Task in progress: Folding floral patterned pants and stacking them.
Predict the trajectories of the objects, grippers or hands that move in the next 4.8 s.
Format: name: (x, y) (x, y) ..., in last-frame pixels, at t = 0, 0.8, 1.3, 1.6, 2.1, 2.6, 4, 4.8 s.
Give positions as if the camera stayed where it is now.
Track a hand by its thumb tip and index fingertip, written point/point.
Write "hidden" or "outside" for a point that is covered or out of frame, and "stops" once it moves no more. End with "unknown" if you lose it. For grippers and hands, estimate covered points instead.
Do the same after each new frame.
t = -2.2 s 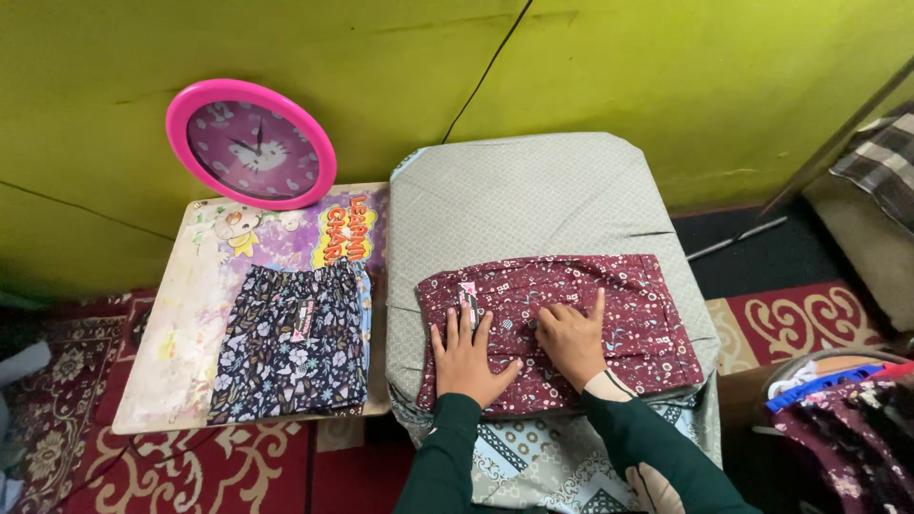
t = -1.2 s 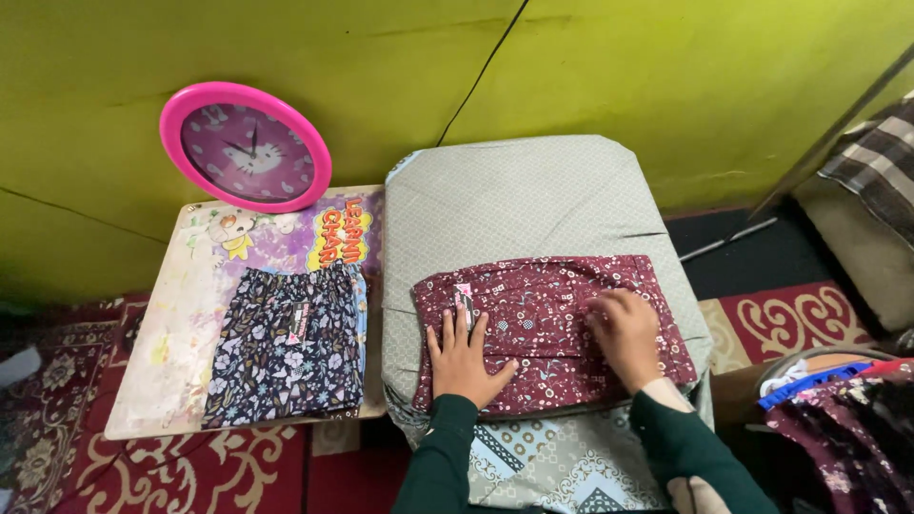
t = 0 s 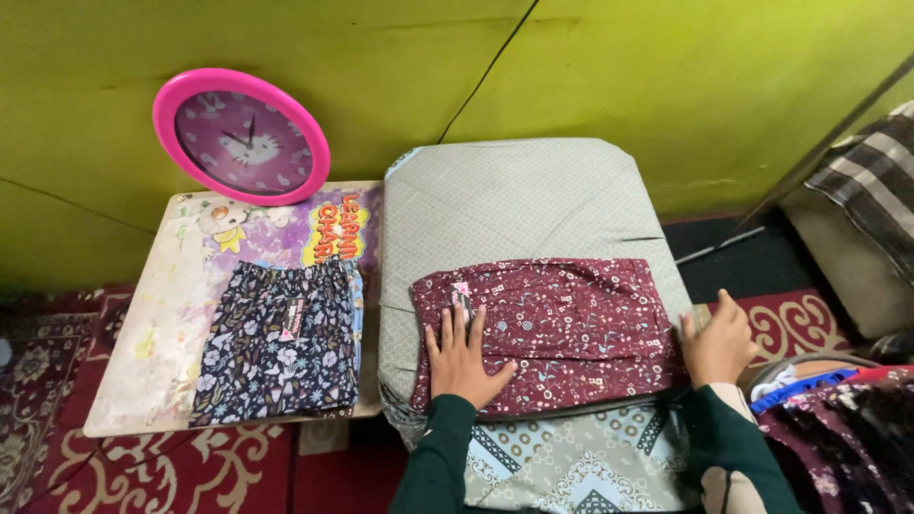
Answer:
left hand: (514, 362)/(481, 304) (513, 367)/(475, 315) (487, 352)/(479, 318) (473, 345)/(449, 310) (480, 353)/(435, 311) (500, 357)/(470, 319) (496, 353)/(466, 315) (455, 346)/(435, 315)
right hand: (684, 318)/(725, 294) (550, 392)/(544, 329) (660, 391)/(650, 377) (665, 375)/(666, 379) (501, 392)/(487, 383) (586, 332)/(617, 294) (576, 367)/(616, 323) (481, 437)/(485, 362)

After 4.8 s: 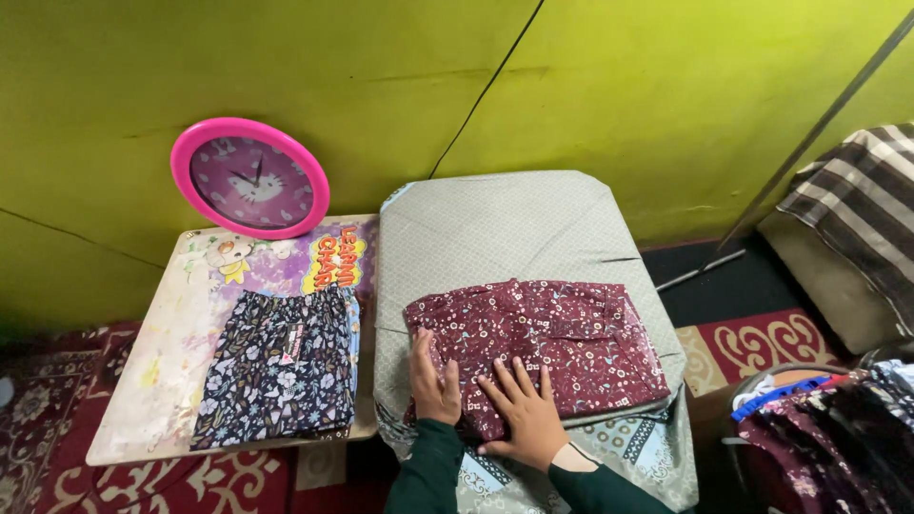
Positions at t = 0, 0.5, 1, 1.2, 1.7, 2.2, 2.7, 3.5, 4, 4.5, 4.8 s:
maroon floral pants: (536, 354) (539, 348) (535, 351) (534, 353) (535, 350) (535, 350) (535, 350) (535, 350) (538, 346) (533, 335) (553, 354)
left hand: (449, 360)/(431, 332) (464, 366)/(440, 329) (503, 371)/(466, 332) (500, 374)/(466, 333) (502, 373)/(466, 331) (499, 383)/(468, 336) (498, 381)/(467, 334) (504, 407)/(483, 354) (436, 415)/(441, 399) (424, 390)/(438, 368) (414, 334)/(405, 319)
right hand: (476, 454)/(478, 376) (597, 396)/(611, 347) (579, 350)/(604, 313) (529, 371)/(549, 330) (573, 335)/(598, 299) (502, 329)/(511, 295) (558, 309)/(566, 277) (536, 414)/(546, 354) (586, 416)/(594, 362) (645, 389)/(637, 366) (727, 311)/(720, 294)

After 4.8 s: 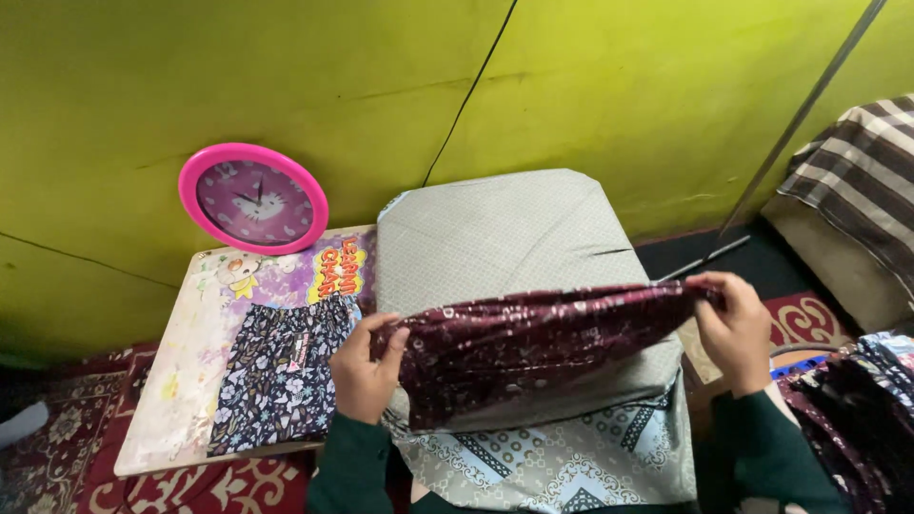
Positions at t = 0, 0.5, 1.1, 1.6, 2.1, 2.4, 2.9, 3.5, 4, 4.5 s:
left hand: (404, 333)/(396, 319) (494, 362)/(474, 326) (494, 375)/(471, 337) (494, 378)/(471, 339) (494, 377)/(471, 337) (476, 362)/(449, 332) (449, 363)/(430, 334) (462, 360)/(416, 334) (478, 367)/(455, 335) (477, 367)/(454, 336)
right hand: (702, 299)/(693, 284) (498, 364)/(503, 323) (559, 356)/(583, 317) (511, 333)/(525, 296) (567, 353)/(581, 310) (628, 406)/(633, 362) (636, 378)/(638, 371) (508, 374)/(497, 354) (529, 380)/(540, 328) (548, 358)/(570, 316)

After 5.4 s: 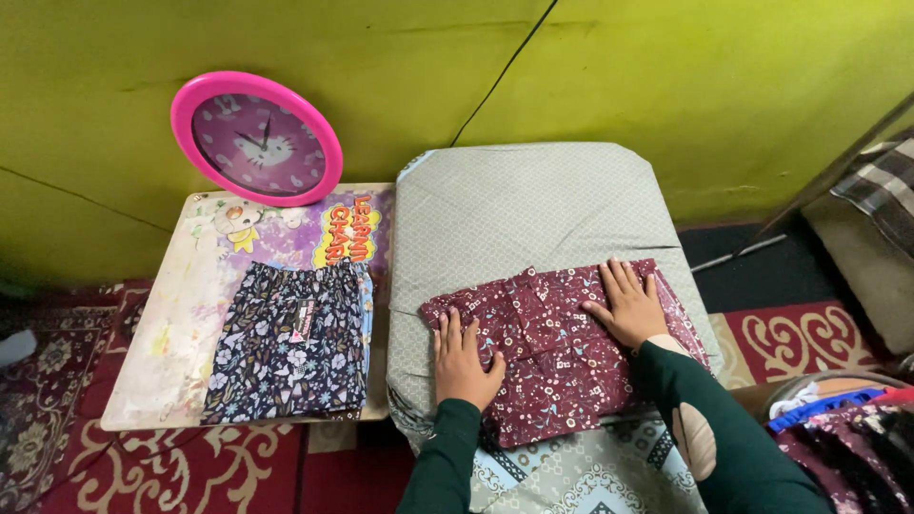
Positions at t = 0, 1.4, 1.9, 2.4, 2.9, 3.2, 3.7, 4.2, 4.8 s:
left hand: (497, 358)/(476, 322) (487, 339)/(466, 307) (506, 349)/(460, 306) (521, 371)/(477, 314) stops
right hand: (582, 304)/(599, 266) (474, 463)/(485, 371) (637, 336)/(611, 339) (601, 341)/(613, 307) (561, 367)/(583, 314) (622, 349)/(652, 311) (531, 345)/(537, 301) (575, 312)/(583, 301) (531, 343)/(526, 348)

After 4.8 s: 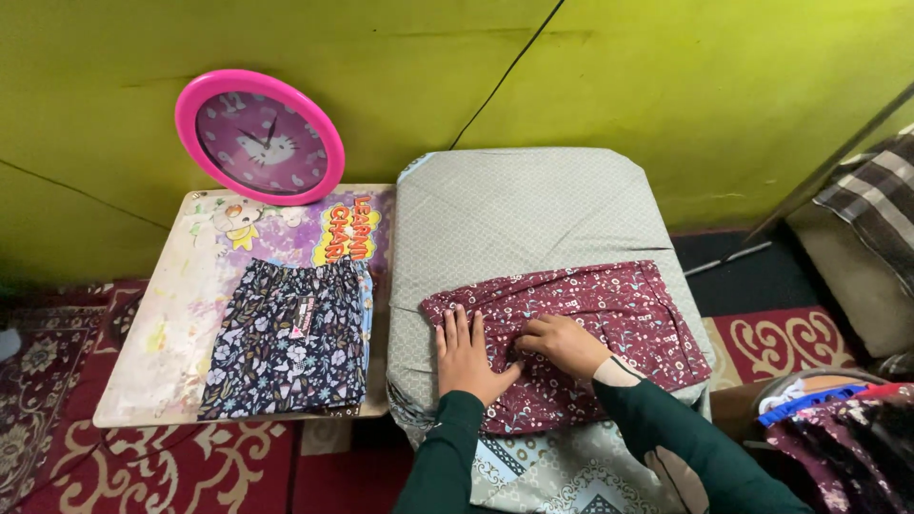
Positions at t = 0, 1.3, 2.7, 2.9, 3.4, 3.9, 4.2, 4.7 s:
right hand: (528, 342)/(524, 347) (526, 341)/(528, 343) (662, 400)/(652, 373) (673, 394)/(657, 373) (575, 424)/(581, 431) (547, 374)/(563, 324) (534, 335)/(549, 295) (520, 332)/(535, 295)

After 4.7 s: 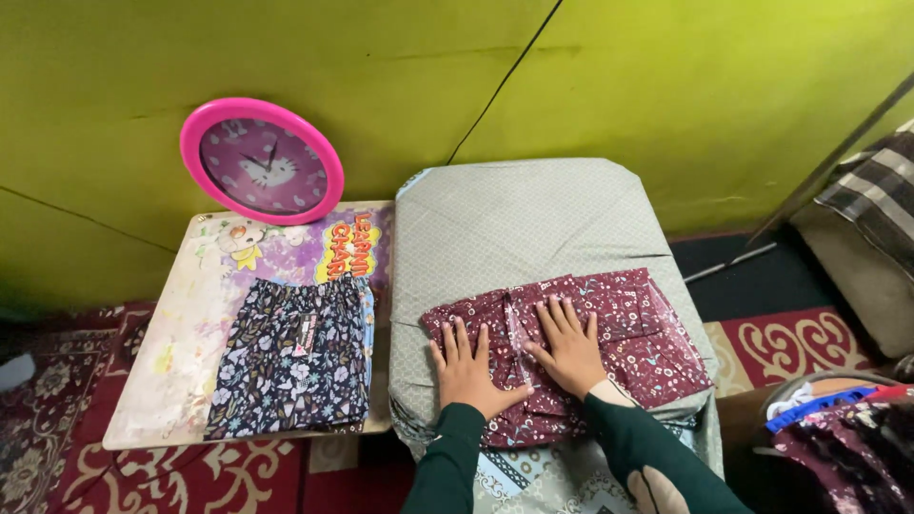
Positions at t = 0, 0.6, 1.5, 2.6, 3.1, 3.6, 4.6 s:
maroon floral pants: (566, 354) (553, 359) (521, 358) (535, 368) (530, 360) (534, 358) (545, 348)
left hand: (531, 395)/(483, 326) (533, 390)/(483, 325) (532, 367)/(485, 327) (576, 283)/(571, 285) (564, 260)/(556, 264) (550, 249)/(542, 257) (498, 414)/(491, 414)
right hand: (522, 343)/(536, 305) (665, 366)/(667, 348) (546, 389)/(563, 341) (593, 375)/(610, 346) (610, 417)/(612, 420) (626, 419)/(625, 420) (639, 400)/(620, 382)

